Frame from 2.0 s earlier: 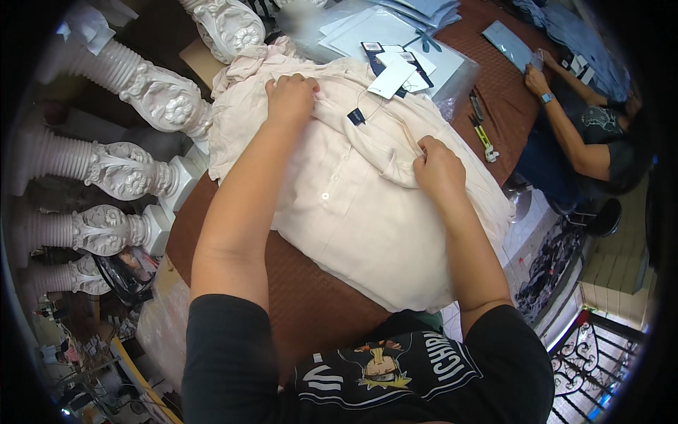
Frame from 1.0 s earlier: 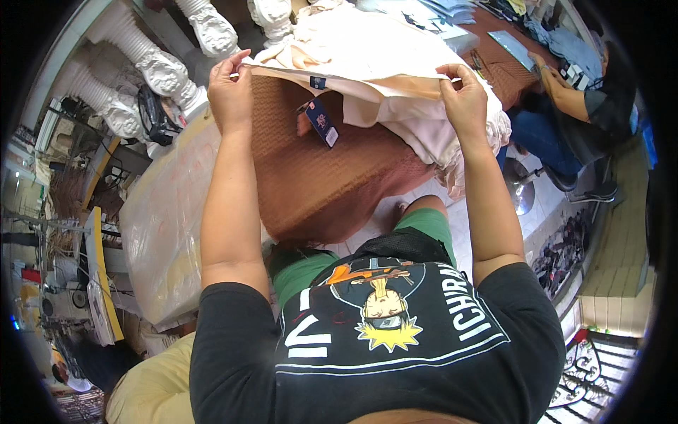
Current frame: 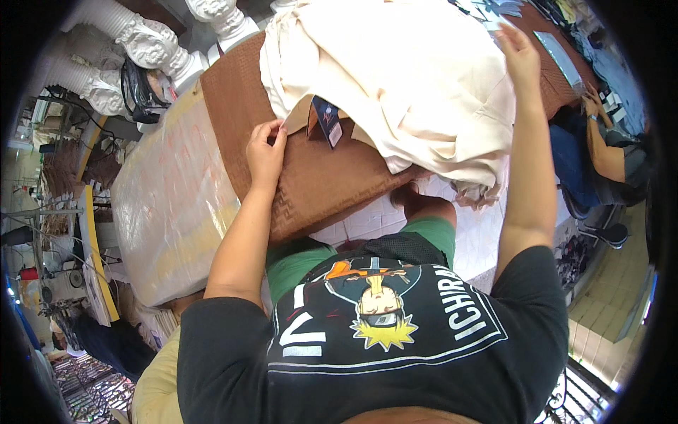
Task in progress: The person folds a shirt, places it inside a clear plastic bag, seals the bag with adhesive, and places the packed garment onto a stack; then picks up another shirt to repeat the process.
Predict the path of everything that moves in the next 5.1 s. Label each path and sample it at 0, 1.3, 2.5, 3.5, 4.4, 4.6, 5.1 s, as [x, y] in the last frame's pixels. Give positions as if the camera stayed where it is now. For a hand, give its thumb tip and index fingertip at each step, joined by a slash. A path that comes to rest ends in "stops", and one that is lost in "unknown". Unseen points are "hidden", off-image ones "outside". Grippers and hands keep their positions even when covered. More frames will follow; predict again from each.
cream button-up shirt with hang tags: [392, 85] [393, 83] [387, 106] [334, 131] [331, 137] [342, 142] [355, 137]
left hand: [286, 126]/[283, 120] [283, 185]/[286, 172] [296, 110]/[294, 104] [224, 118]/[216, 110] [261, 122]/[253, 110] [314, 138]/[308, 131] [380, 165]/[370, 162]
right hand: [504, 38]/[506, 30] [475, 76]/[469, 78] [433, 144]/[445, 107] [416, 106]/[423, 102] [375, 150]/[373, 142] [392, 145]/[394, 137] [402, 169]/[405, 161]

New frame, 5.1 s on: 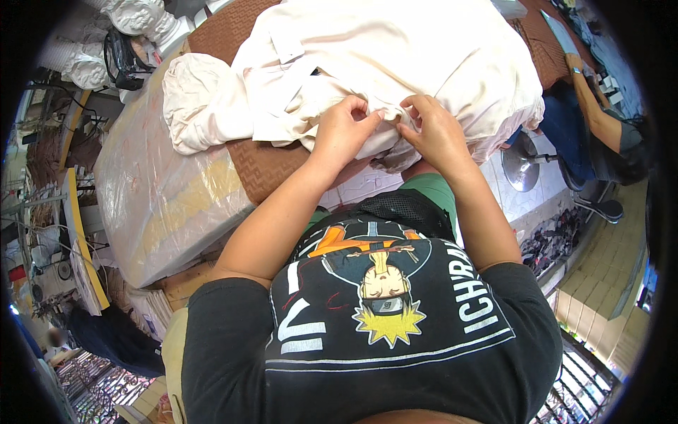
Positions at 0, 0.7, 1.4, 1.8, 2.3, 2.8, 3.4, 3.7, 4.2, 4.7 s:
cream button-up shirt with hang tags: [355, 85] [368, 85] [387, 68] [375, 86] [355, 87] [357, 80] [378, 63] [378, 63] [350, 74] [345, 77]
left hand: [384, 112]/[371, 111] [375, 84]/[378, 89] [311, 41]/[313, 31] [345, 75]/[348, 72] [387, 143]/[370, 130] [317, 38]/[333, 50] [338, 43]/[347, 46] [346, 48]/[355, 53] [328, 49]/[337, 50] [245, 99]/[240, 89]
right hand: [406, 118]/[408, 110] [388, 140]/[406, 138] [490, 29]/[487, 27] [396, 77]/[397, 69] [398, 129]/[404, 119] [402, 165]/[409, 150] [487, 14]/[484, 9] [409, 47]/[404, 36] [382, 39]/[379, 32] [424, 20]/[426, 19]

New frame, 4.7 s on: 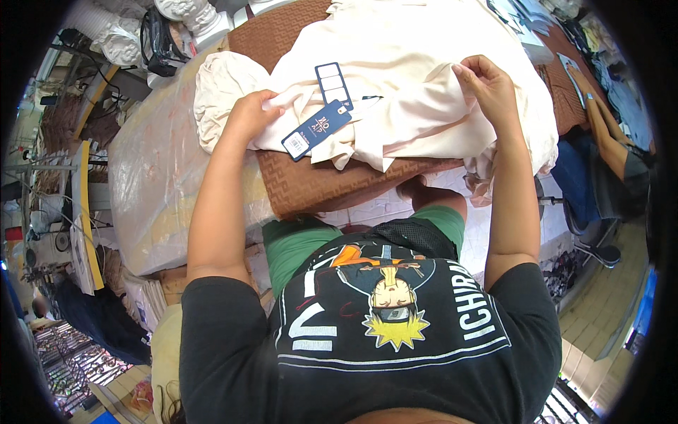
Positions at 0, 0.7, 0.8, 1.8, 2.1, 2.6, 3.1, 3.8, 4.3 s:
cream button-up shirt with hang tags: [381, 106] [365, 89] [364, 94] [373, 116] [392, 116] [399, 114] [371, 117] [399, 51] outside
left hand: [278, 110]/[274, 98] [172, 96]/[169, 81] [206, 88]/[203, 76] [302, 82]/[298, 78] [397, 112]/[393, 103] [403, 100]/[402, 100] [277, 83]/[280, 78] outside unknown
right hand: [464, 64]/[465, 63] [556, 76]/[553, 70] [518, 71]/[516, 67] [454, 81]/[458, 80] [457, 67]/[459, 67] [461, 65]/[462, 63] [448, 76]/[453, 74] [562, 15]/[562, 14] unknown

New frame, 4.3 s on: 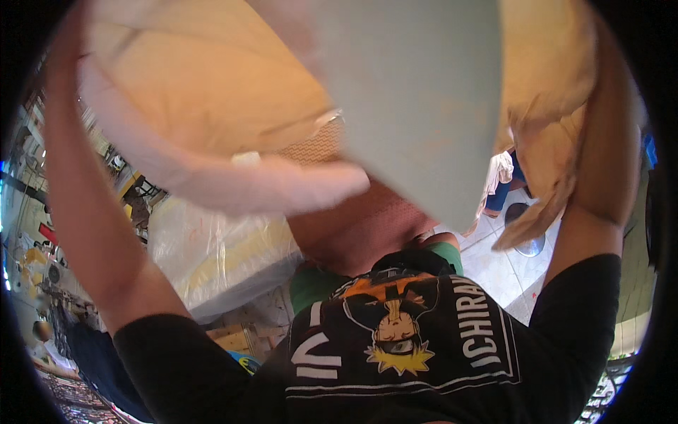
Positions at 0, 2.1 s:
cream button-up shirt with hang tags: [286, 85] [442, 57]
left hand: outside [248, 5]/[247, 0]

